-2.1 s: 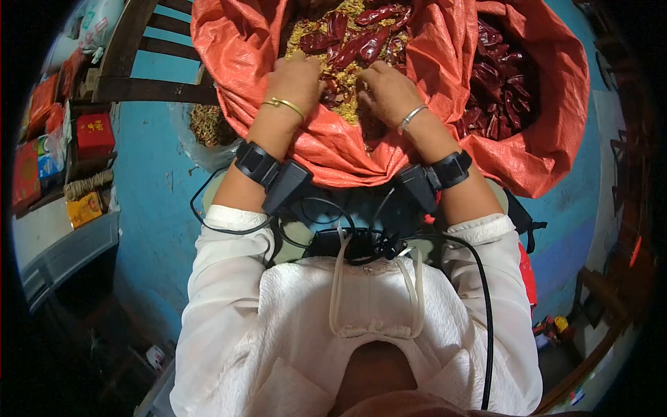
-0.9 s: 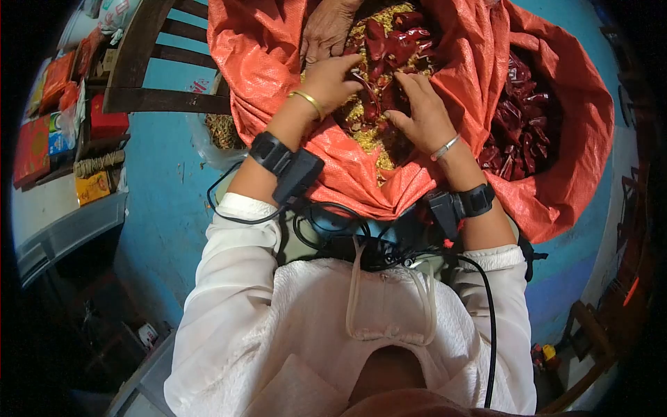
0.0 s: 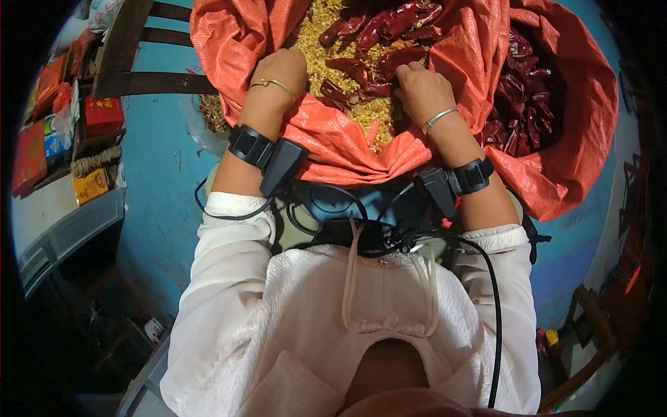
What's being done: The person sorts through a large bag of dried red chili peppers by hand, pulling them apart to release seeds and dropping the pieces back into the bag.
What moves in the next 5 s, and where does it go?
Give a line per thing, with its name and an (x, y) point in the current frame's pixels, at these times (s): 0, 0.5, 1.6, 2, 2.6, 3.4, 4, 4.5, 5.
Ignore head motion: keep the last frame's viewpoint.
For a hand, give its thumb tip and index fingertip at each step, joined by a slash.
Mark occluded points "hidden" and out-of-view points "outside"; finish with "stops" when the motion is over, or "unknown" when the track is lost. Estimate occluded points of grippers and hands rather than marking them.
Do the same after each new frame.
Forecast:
dried red chili pepper: (401, 60) (404, 49) (402, 58) (391, 67) (391, 80) (407, 58) (407, 57) (404, 59) (399, 67)
left hand: (302, 71)/(292, 62) (304, 36)/(292, 33) (386, 70)/(375, 53) (347, 46)/(338, 33) (358, 56)/(355, 37) (371, 61)/(373, 48) (360, 33)/(366, 38) (362, 28)/(368, 35) (357, 13)/(369, 23)
right hand: (401, 88)/(404, 77) (418, 71)/(417, 68) (412, 73)/(415, 69) (399, 70)/(406, 73) (394, 73)/(391, 72) (416, 67)/(420, 57) (416, 68)/(421, 59) (415, 71)/(419, 62) (413, 77)/(418, 73)

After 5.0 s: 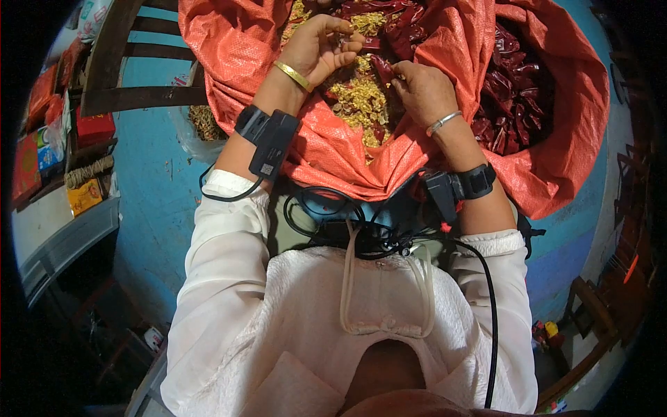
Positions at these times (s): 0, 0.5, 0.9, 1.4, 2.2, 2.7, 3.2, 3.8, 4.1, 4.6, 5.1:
dried red chili pepper: (381, 70) (384, 70) (379, 73) (372, 77) (367, 91) (372, 91) (377, 87) (396, 75) (396, 69) (392, 71) (364, 66)
left hand: (336, 17)/(348, 26) (366, 27)/(361, 22) (356, 16)/(358, 18) (329, 32)/(333, 41) (157, 124)/(163, 115) (165, 116)/(166, 112) (318, 100)/(323, 85) (370, 93)/(383, 78) (339, 61)/(336, 46) (345, 19)/(337, 13) (339, 35)/(330, 30)

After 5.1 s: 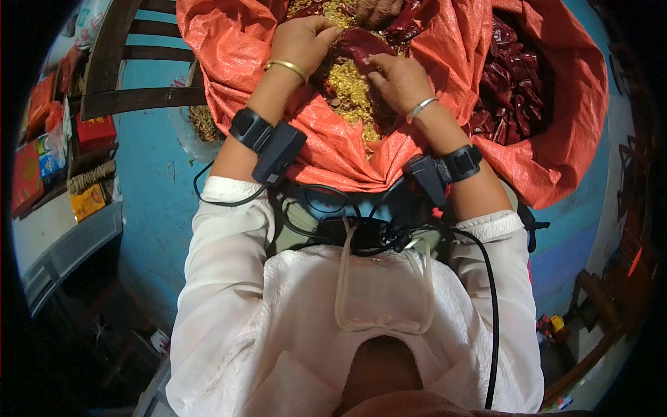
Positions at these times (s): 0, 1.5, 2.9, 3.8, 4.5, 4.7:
dried red chili pepper: (363, 60) (396, 62) (399, 69) (396, 88) (394, 78) (391, 79)
left hand: (337, 31)/(328, 26) (380, 105)/(372, 92) (361, 67)/(387, 70) (340, 83)/(362, 73) (218, 102)/(225, 94) (186, 108)/(181, 103)
right hand: (371, 72)/(371, 62) (406, 69)/(405, 58) (407, 71)/(407, 57) (405, 97)/(404, 82) (401, 88)/(403, 73) (398, 84)/(401, 68)

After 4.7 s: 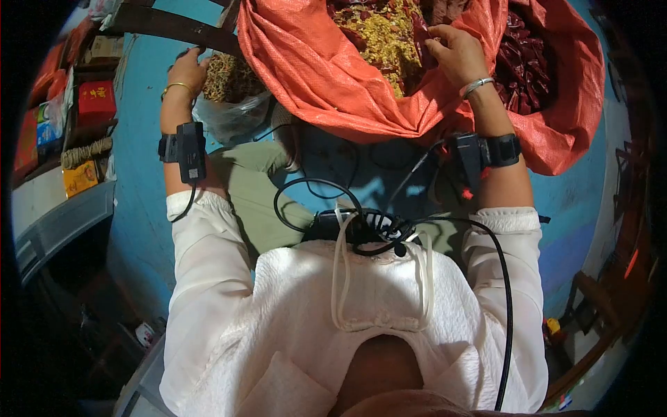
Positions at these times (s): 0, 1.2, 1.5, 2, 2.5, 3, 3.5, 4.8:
dried red chili pepper: (421, 36) (425, 31) (418, 28) (409, 38) (412, 43) (427, 23) hidden hidden
left hand: (206, 53)/(201, 50) (360, 1)/outside outside (364, 3)/(368, 1) (355, 12)/outside (232, 44)/(232, 38) (389, 59)/(396, 50) (426, 75)/(431, 71)
right hand: (428, 40)/(430, 29) (434, 39)/(434, 33) (426, 36)/(426, 28) (418, 39)/(416, 30) (419, 46)/(418, 37) (429, 11)/(424, 4) (525, 40)/(530, 32) (484, 64)/(495, 63)

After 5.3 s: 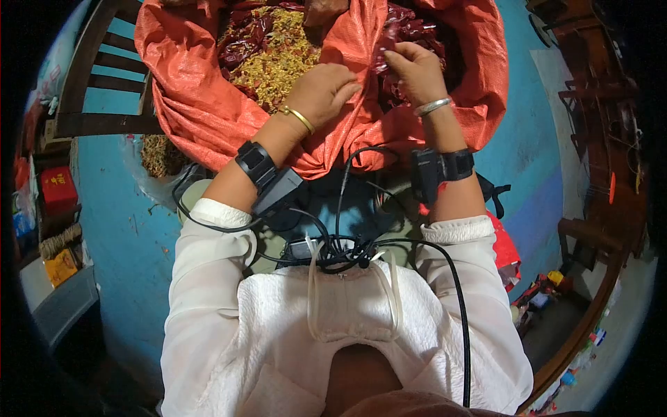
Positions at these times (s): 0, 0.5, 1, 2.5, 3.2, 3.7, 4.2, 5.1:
dried red chili pepper: (386, 47) (343, 56) (371, 82) hidden hidden hidden hidden hidden
left hand: (357, 92)/(357, 75) (339, 59)/(349, 72) (375, 90)/(362, 81) (348, 103)/(344, 88) (361, 112)/(374, 104) (324, 100)/(325, 99) (298, 113)/(297, 114) (324, 114)/(318, 107)
right hand: (385, 51)/(383, 54) (394, 44)/(381, 51) (382, 70)/(381, 68) (416, 87)/(425, 76) (370, 71)/(360, 52) (412, 91)/(407, 84) (387, 129)/(384, 108) (404, 68)/(407, 67)

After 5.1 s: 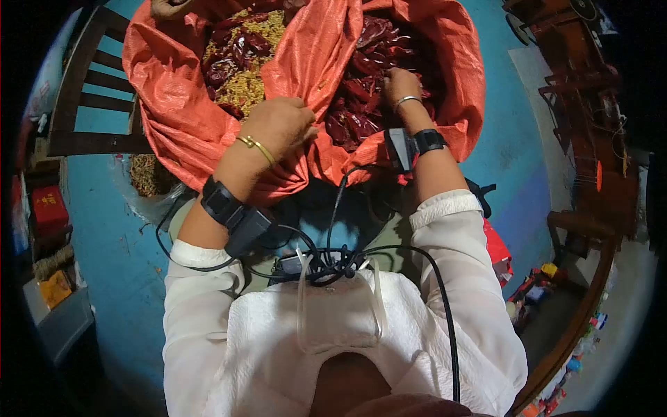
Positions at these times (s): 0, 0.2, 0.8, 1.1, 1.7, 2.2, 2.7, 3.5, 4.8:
dried red chili pepper: hidden hidden hidden hidden hidden (318, 61) (227, 101) (266, 97) (266, 101)
left hand: (308, 130)/(302, 123) (310, 130)/(303, 124) (311, 126)/(301, 123) (310, 124)/(302, 119) (310, 123)/(300, 120) (304, 87)/(303, 90) (199, 73)/(197, 65) (232, 79)/(227, 65) (223, 87)/(225, 91)
right hand: (383, 79)/(387, 78) (380, 77)/(387, 75) (390, 65)/(387, 69) (393, 64)/(391, 69) (352, 93)/(357, 82) (315, 71)/(316, 69) (251, 125)/(252, 113) (300, 117)/(307, 108) (294, 125)/(297, 113)

